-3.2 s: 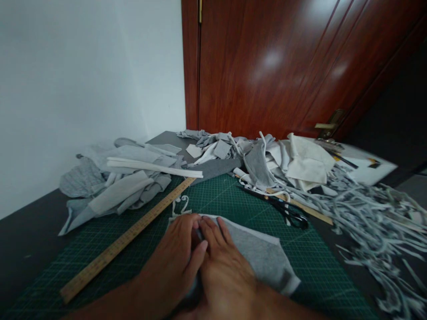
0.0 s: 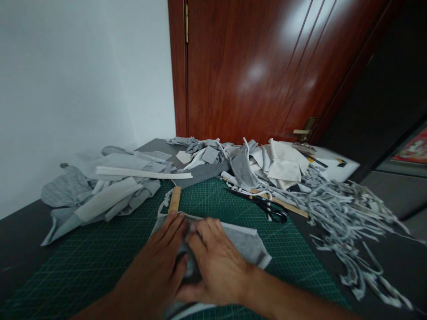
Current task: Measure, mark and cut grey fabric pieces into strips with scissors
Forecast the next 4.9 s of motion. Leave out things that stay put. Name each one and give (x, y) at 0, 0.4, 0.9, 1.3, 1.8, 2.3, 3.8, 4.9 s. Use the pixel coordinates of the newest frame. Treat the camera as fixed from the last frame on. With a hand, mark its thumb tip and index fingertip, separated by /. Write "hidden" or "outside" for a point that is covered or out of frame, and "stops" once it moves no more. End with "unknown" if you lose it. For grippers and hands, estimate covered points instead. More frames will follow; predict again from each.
wooden ruler: (167, 231) (168, 219) stops
wooden ruler: (282, 203) (282, 203) (282, 203) (282, 203) (282, 203) (282, 203) (288, 202) (286, 184)
left hand: (183, 256)/(191, 224) (184, 255)/(194, 225) (210, 243)/(228, 221) (220, 247)/(235, 221) (210, 253)/(228, 225) (210, 248)/(230, 228) (225, 280)/(243, 227) (231, 288)/(242, 227)
right hand: (167, 307)/(181, 247) (205, 292)/(207, 229) (203, 284)/(203, 223) (211, 269)/(202, 221) (208, 261)/(201, 231) (217, 280)/(219, 226) (283, 203)/(284, 206) (284, 185)/(285, 190)

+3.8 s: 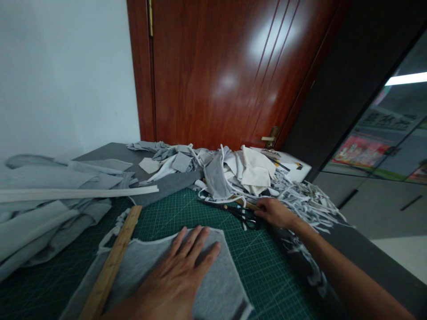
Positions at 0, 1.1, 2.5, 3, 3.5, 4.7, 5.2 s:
wooden ruler: (262, 210) (260, 191) (204, 266) (208, 260) (214, 266) (213, 271) (214, 270)
left hand: outside/(218, 249) outside/(218, 248) outside/(219, 238) (194, 268)/(205, 243) (217, 311)/(221, 242) outside/(222, 261) outside/(215, 240)
right hand: (257, 211)/(259, 214) (257, 193)/(258, 198) outside/(210, 238) outside/(210, 236) outside/(212, 235) outside/(214, 234) outside/(214, 232)

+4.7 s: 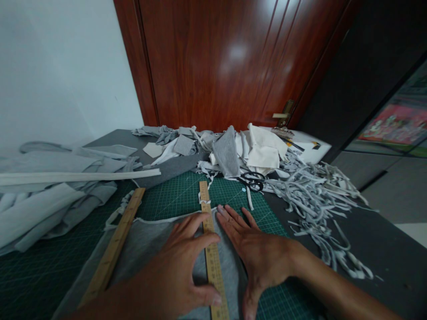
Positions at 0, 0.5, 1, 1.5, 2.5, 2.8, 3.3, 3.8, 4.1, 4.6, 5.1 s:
small light blue tailor's chalk: (244, 189) (244, 189) (244, 189) (244, 189) (228, 194) (217, 207) (213, 209) (215, 204) stops
left hand: (216, 307)/(221, 241) (216, 306)/(216, 220) (217, 306)/(216, 221) (217, 302)/(216, 220) (214, 301)/(217, 220) (216, 303)/(218, 223) stops
right hand: outside/(214, 215) outside/(215, 214) outside/(215, 214) (244, 315)/(216, 212) (228, 195)/(227, 195) (218, 212)/(216, 211) (218, 217)/(211, 210) (215, 208)/(212, 196) (213, 210)/(211, 197) (214, 206)/(212, 192) (214, 207)/(211, 193)

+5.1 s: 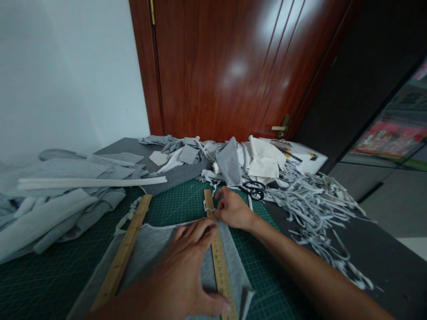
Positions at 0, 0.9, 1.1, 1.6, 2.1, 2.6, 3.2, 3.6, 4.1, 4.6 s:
small light blue tailor's chalk: (216, 212) (217, 210) (218, 213) (222, 220) (219, 217) (219, 223) (222, 234) (220, 225) (224, 231) (226, 238)
right hand: (218, 214)/(215, 200) (220, 220)/(217, 206) (220, 224)/(217, 209) (228, 226)/(221, 212) (223, 225)/(217, 210) (225, 232)/(218, 217) (229, 244)/(220, 227) (227, 234)/(221, 220) (231, 241)/(224, 226) (235, 253)/(225, 237)

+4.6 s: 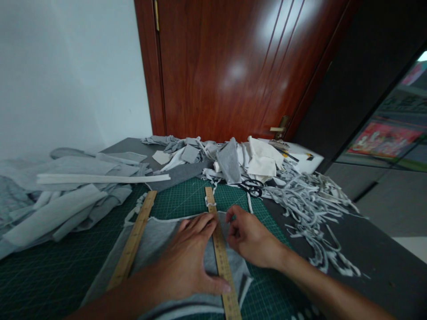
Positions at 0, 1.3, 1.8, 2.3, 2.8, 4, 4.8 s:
small light blue tailor's chalk: (226, 228) (220, 219) (230, 252) (239, 280) (230, 265) (230, 250) (223, 230)
right hand: (234, 244)/(225, 229) (228, 231)/(219, 219) (238, 270)/(228, 254) (250, 306)/(235, 281) (228, 269)/(231, 266) (230, 254)/(230, 250) (228, 236)/(223, 236)

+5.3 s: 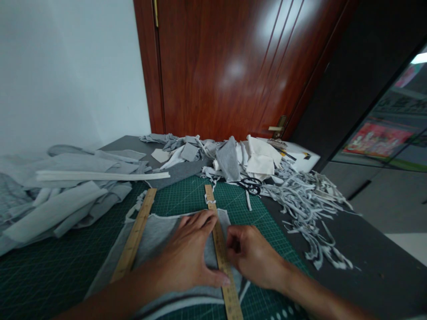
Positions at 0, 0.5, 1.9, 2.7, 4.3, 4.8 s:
wooden ruler: (220, 244) (219, 245) (220, 245) (219, 244) (215, 227) (231, 209)
small light blue tailor's chalk: (227, 244) (239, 294) (237, 283) (230, 257) hidden hidden
right hand: (235, 256)/(230, 257) (250, 315)/(249, 313) (246, 302)/(242, 304) (238, 268)/(233, 270) (218, 235)/(225, 240) (235, 202)/(236, 206)

